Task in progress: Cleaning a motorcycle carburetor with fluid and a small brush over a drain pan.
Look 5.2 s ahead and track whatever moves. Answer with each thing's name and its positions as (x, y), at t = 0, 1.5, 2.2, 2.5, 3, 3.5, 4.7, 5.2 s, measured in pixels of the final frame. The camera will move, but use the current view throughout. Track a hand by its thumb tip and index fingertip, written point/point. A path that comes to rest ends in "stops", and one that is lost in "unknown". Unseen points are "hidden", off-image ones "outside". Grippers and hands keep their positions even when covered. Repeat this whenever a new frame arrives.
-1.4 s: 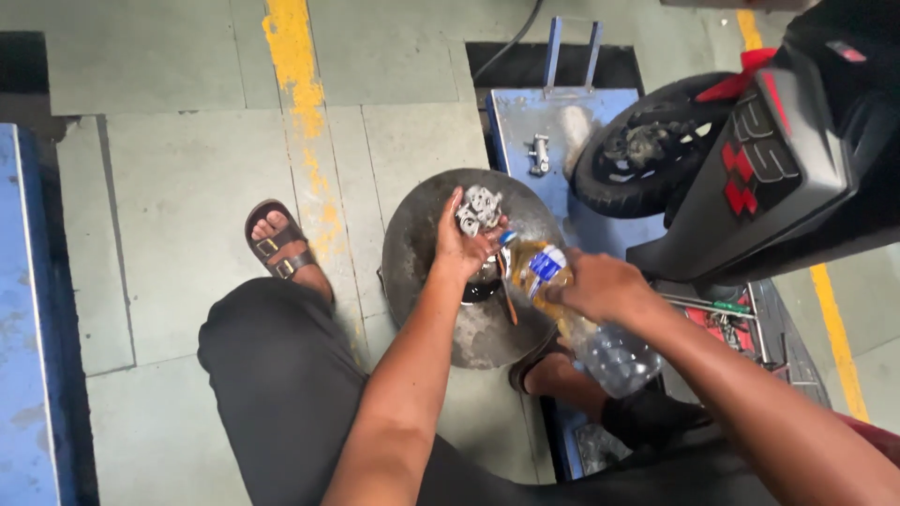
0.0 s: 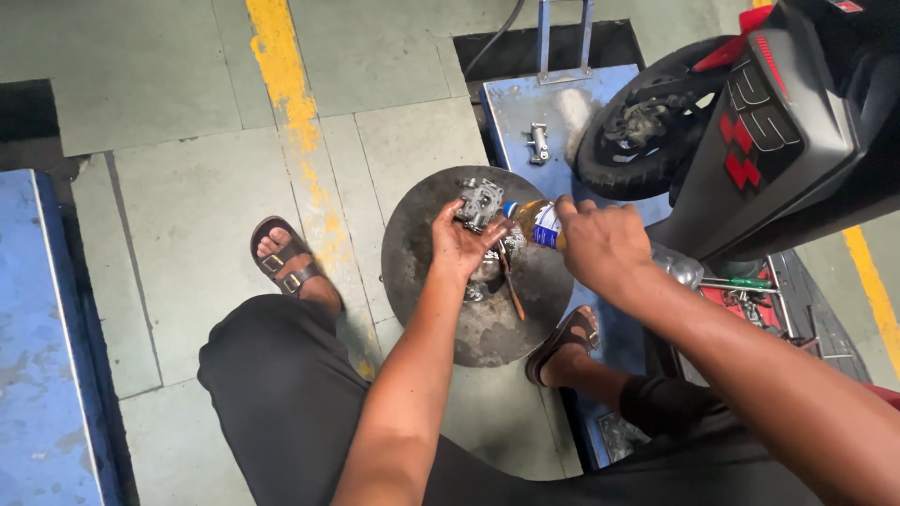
silver metal carburetor: (480, 204) (483, 215) (485, 219) (479, 211) (496, 212) (499, 212) (500, 211) (488, 208)
clear plastic bottle with blue cap: (602, 246) (591, 254) (588, 256) (565, 270) (587, 261) (608, 249) (605, 263) (613, 248)
left hand: (457, 200)/(479, 199) (474, 190)/(485, 194) (471, 190)/(488, 197) (457, 184)/(492, 208) (494, 197)/(500, 198) (519, 233)/(497, 195) (522, 232)/(497, 186) (494, 217)/(475, 187)
right hand: (576, 240)/(568, 212) (564, 255)/(558, 217) (563, 266)/(555, 226) (552, 279)/(541, 236) (569, 267)/(558, 227) (578, 251)/(579, 215) (580, 278)/(596, 236) (593, 261)/(630, 242)

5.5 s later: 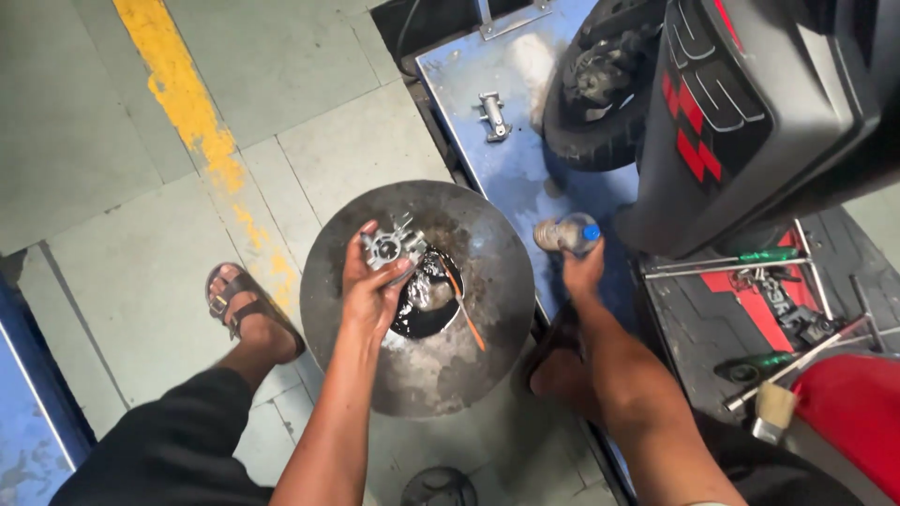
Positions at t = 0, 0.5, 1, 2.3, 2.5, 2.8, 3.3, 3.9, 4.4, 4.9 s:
silver metal carburetor: (392, 246) (382, 238) (387, 240) (399, 253) (405, 256) (402, 257) (399, 249) (422, 267) (416, 264) (405, 264)
small orange-handled brush: (464, 309) (464, 309) (459, 286) (428, 274) (433, 276) (430, 298) (477, 293) (457, 288) (447, 283) (446, 308)
left hand: (404, 265)/(375, 223) (395, 260)/(359, 215) (352, 255)/(357, 211) (364, 239)/(386, 232) (372, 238)/(393, 234) (370, 243)/(389, 231) (431, 256)/(392, 217) (388, 251)/(439, 255) (390, 254)/(434, 250) (371, 244)/(420, 236)
right hand: (561, 241)/(596, 227) (559, 271)/(572, 267) (461, 301)/(471, 291) (462, 309)/(438, 274) (454, 311)/(435, 279) (437, 307)/(427, 297) (489, 311)/(486, 289) (471, 320)/(466, 300) (465, 320)/(455, 293) (453, 330)/(449, 296)

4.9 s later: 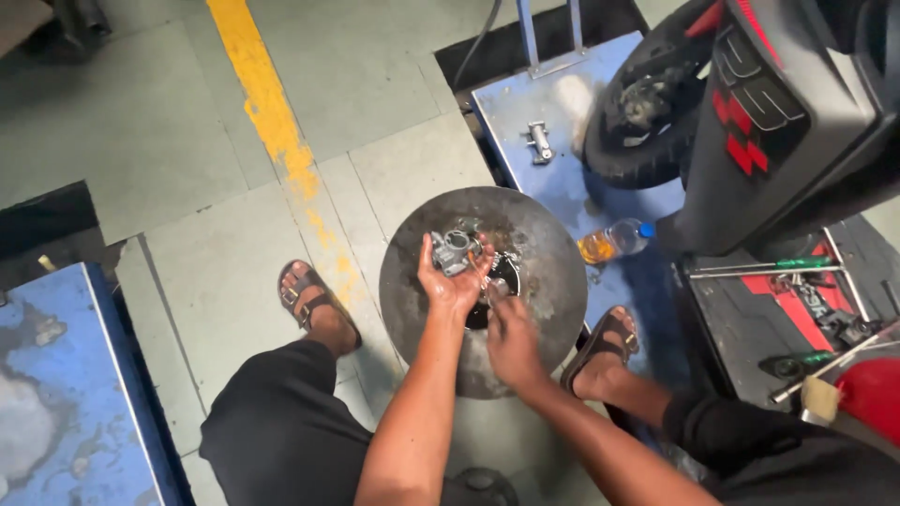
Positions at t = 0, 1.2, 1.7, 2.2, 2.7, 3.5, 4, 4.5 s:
silver metal carburetor: (454, 250) (456, 246) (456, 240) (459, 229) (473, 255) (445, 235) (447, 241) (437, 276)
clear plastic bottle with blue cap: (615, 242) (615, 242) (615, 242) (615, 242) (615, 242) (615, 242) (616, 246) (602, 258)
small orange-handled brush: (491, 287) (503, 279) (508, 279) (471, 247) (485, 254) (511, 300) stops
left hand: (426, 232)/(468, 226) (439, 228)/(448, 230) (433, 218)/(450, 221) (436, 212)/(459, 216) (449, 228)/(472, 231) (417, 226)/(441, 221) (423, 226)/(451, 213) (423, 255)/(438, 251)
right hand: (496, 308)/(493, 277) (519, 318)/(515, 293) (519, 300)/(515, 278) (499, 284)/(481, 251) (501, 289)/(486, 253) (612, 260)/(628, 266) (626, 251)/(595, 239) (614, 254)/(599, 244)

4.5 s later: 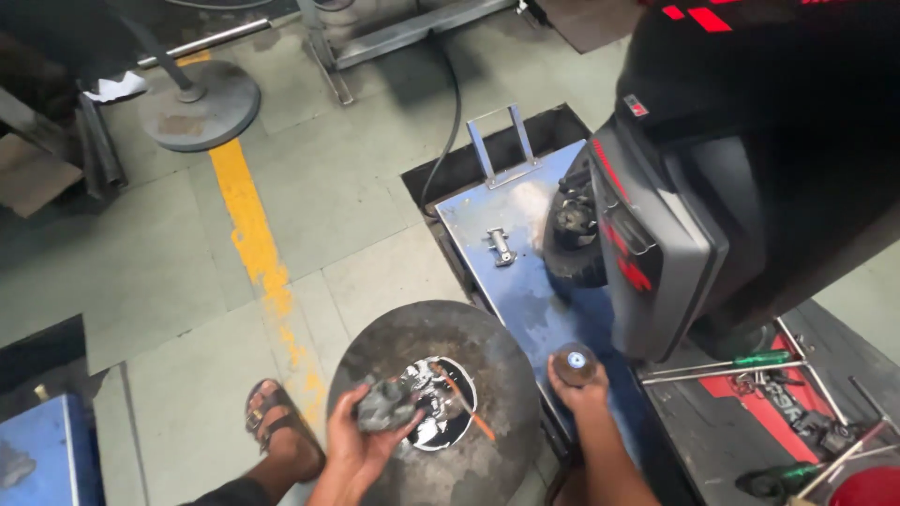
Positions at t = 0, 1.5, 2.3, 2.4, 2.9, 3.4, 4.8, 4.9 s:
silver metal carburetor: (384, 406) (445, 407) (428, 392) (428, 391) (427, 391) (438, 388) stops
clear plastic bottle with blue cap: (574, 365) (437, 476) (468, 446) (467, 445) (470, 439) (467, 443) (473, 429) (473, 428)
left hand: (367, 385)/(387, 377) (431, 383)/(451, 383) (437, 386)/(433, 375) (436, 386)/(430, 374) (438, 386)/(430, 374) (422, 379)/(433, 365) stops
right hand: (594, 355)/(577, 344) (459, 402)/(507, 335) (511, 356)/(527, 328) (509, 356)/(526, 328) (510, 352)/(527, 325) (507, 354)/(526, 325) (515, 347)/(534, 316) (514, 345)/(534, 314)

